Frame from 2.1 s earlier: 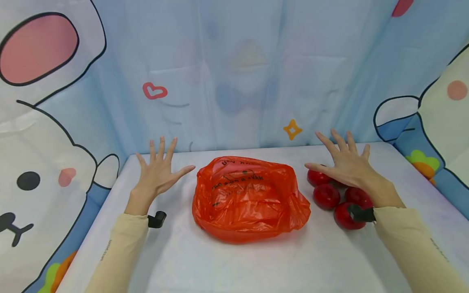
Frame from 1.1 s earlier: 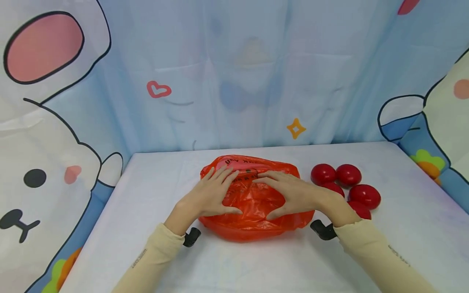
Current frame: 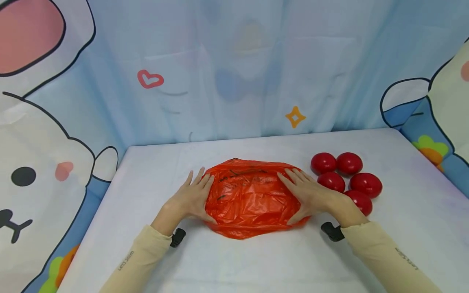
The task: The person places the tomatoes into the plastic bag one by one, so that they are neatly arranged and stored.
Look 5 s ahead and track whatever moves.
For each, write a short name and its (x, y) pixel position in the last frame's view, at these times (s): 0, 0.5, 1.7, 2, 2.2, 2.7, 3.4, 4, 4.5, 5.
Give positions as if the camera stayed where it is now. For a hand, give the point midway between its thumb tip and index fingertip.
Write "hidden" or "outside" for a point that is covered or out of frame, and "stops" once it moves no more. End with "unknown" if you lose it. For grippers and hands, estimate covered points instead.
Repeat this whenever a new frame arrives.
red tomato: (358, 203) (358, 203) (358, 203) (358, 203) (358, 203) (357, 205) (358, 204) (342, 179) (293, 146) (246, 143)
left hand: (228, 197) (233, 196) (238, 196) stops
right hand: (293, 196) (295, 197) (344, 181) (357, 199) (357, 203) (358, 203) (360, 203) (347, 177) (297, 147) (252, 145)

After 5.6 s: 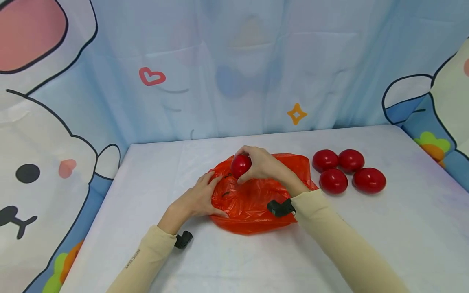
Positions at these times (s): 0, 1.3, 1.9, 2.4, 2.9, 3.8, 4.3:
red tomato: (243, 166) (240, 180) stops
right hand: (249, 168) (248, 181) (257, 159) (328, 144) (343, 164) (337, 181) (336, 181)

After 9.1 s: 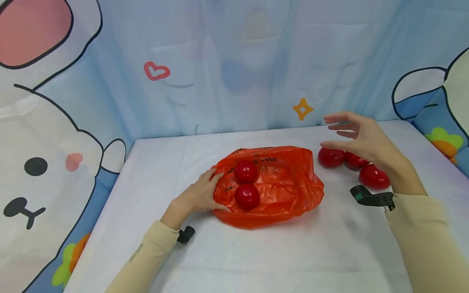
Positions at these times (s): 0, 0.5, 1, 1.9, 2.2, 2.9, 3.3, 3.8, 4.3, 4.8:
red tomato: (331, 156) (331, 156) (331, 156) (331, 156) (327, 157) (328, 158) (325, 135) (287, 118) (266, 139) (268, 163)
right hand: (334, 133) (335, 144) (333, 152) (334, 155) (331, 157) (331, 157) (327, 134) (289, 120) (270, 140) (273, 164)

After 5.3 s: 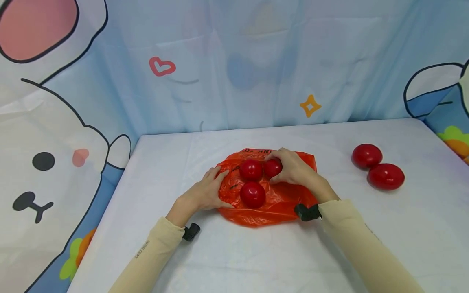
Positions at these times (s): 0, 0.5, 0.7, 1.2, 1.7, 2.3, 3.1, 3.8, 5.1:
red tomato: (386, 177) (386, 177) (386, 177) (386, 177) (386, 177) (386, 177) (386, 175) (357, 136) (280, 186)
right hand: (279, 170) (279, 171) (279, 171) (280, 164) (334, 136) (391, 160) (389, 175) (356, 136) (283, 188)

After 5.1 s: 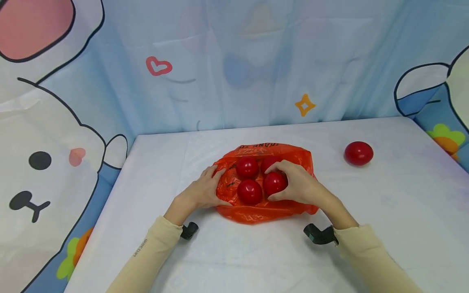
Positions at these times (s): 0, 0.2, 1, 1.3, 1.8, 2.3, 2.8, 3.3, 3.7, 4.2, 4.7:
red tomato: (358, 153) (358, 153) (358, 153) (358, 153) (358, 153) (358, 153) (334, 129) (279, 143) (279, 159) (290, 169) (292, 173)
right hand: (279, 185) (278, 188) (292, 167) (337, 135) (363, 148) (364, 151) (338, 129) (286, 141) (286, 157) (295, 168) (298, 173)

